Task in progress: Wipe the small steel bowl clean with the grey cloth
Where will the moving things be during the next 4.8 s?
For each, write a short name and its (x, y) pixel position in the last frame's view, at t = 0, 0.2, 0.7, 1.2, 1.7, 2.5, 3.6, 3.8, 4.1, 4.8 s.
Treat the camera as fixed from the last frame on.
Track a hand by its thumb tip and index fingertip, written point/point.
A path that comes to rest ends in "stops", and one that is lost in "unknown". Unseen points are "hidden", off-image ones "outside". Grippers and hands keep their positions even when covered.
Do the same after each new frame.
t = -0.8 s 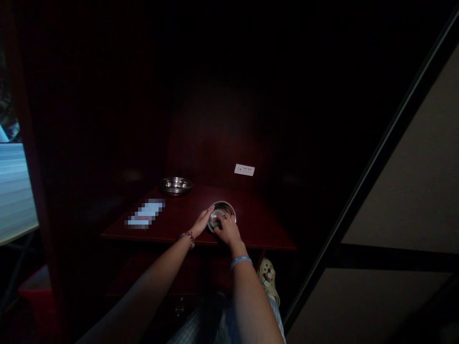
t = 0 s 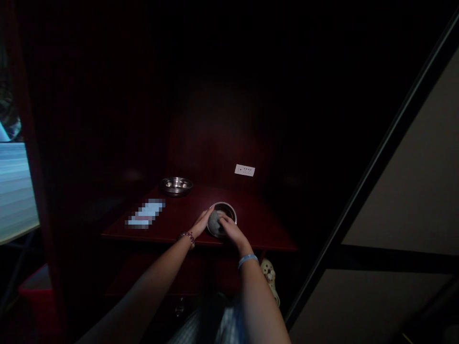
grey cloth: (215, 222) (219, 217) (229, 212) (218, 217) (223, 211) (218, 226) (213, 228) (215, 225) (226, 213) (223, 215)
right hand: (219, 218)/(213, 217) (225, 212)/(220, 212) (229, 215)/(226, 208) (220, 224)/(214, 217) (221, 218)/(217, 214) (218, 219)/(215, 221) (219, 221)/(214, 219) (220, 219)/(215, 217) (232, 210)/(228, 209) (222, 218)/(221, 212)

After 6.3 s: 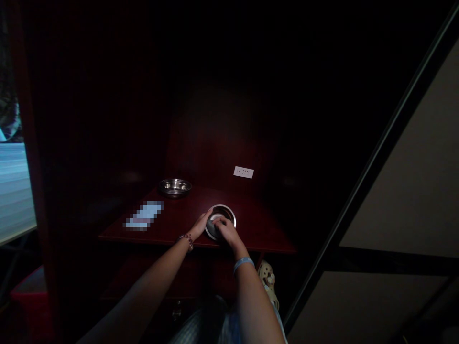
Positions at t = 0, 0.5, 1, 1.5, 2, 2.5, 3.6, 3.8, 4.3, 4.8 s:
grey cloth: (217, 228) (217, 221) (224, 214) (220, 216) (218, 219) (221, 215) (222, 218) (220, 214) (217, 222) (216, 222)
right hand: (216, 222)/(212, 223) (225, 216)/(220, 216) (225, 220)/(223, 209) (221, 224)/(218, 213) (218, 227)/(221, 212) (220, 222)/(224, 212) (220, 223)/(222, 216) (222, 219)/(219, 212) (219, 228)/(216, 216) (214, 223)/(216, 220)

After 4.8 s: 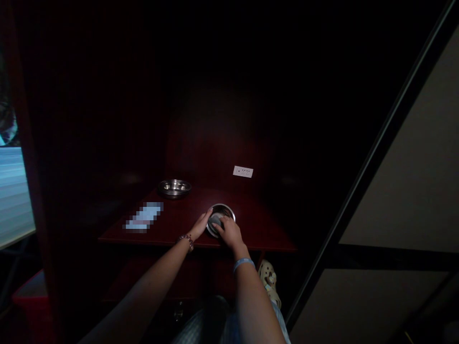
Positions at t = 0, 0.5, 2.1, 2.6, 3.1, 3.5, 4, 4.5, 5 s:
right hand: (214, 223)/(216, 220) (218, 217)/(217, 215) (207, 224)/(209, 220) (204, 232)/(209, 220) (204, 236)/(210, 221) (204, 236)/(210, 224) (204, 233)/(209, 224) (205, 231)/(208, 224) (214, 222)/(215, 215)

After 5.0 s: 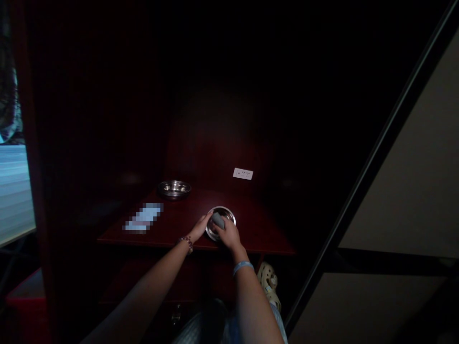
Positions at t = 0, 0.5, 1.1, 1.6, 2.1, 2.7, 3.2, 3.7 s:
grey cloth: (218, 221) (227, 216) (215, 225) (225, 222) (221, 226) (222, 224) (217, 220) (214, 226)
right hand: (214, 224)/(215, 217) (223, 216)/(227, 211) (214, 231)/(215, 216) (233, 219)/(232, 213) (232, 217)/(230, 211) (229, 220)/(226, 217) (212, 224)/(218, 217) (211, 233)/(209, 223)

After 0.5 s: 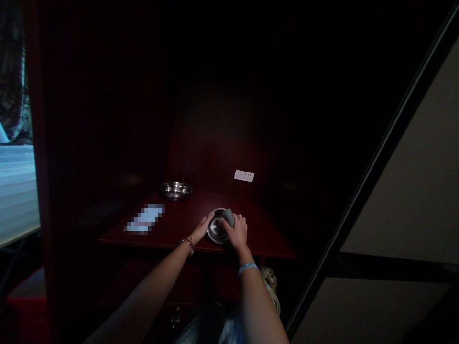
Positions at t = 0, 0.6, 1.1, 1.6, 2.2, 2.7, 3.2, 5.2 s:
small steel bowl: (220, 226) (221, 225) (219, 225) (220, 225) (222, 224) (221, 222) (219, 224) (216, 214)
grey cloth: (228, 218) (216, 227) (226, 223) (221, 228) (222, 225) (218, 221) (215, 227) hidden
right hand: (224, 218)/(228, 213) (215, 233)/(216, 218) (234, 221)/(233, 214) (233, 219)/(231, 213) (230, 222)/(227, 219) (213, 226)/(218, 218) (212, 234)/(210, 224) unknown

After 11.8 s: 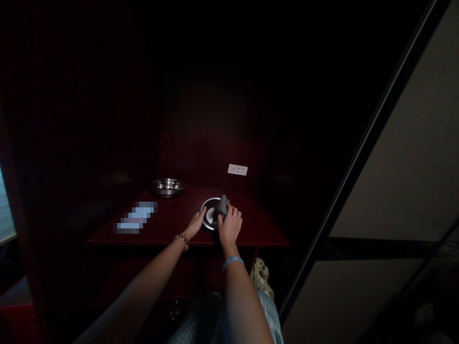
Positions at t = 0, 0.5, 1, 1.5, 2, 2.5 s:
grey cloth: (222, 206) (214, 215) (211, 217) (212, 220) (214, 217) (218, 220)
right hand: (223, 214)/(227, 204) (214, 222)/(218, 213) (209, 221)/(208, 219) (218, 211)/(212, 219) (225, 209)/(218, 211) (227, 217)/(231, 207)

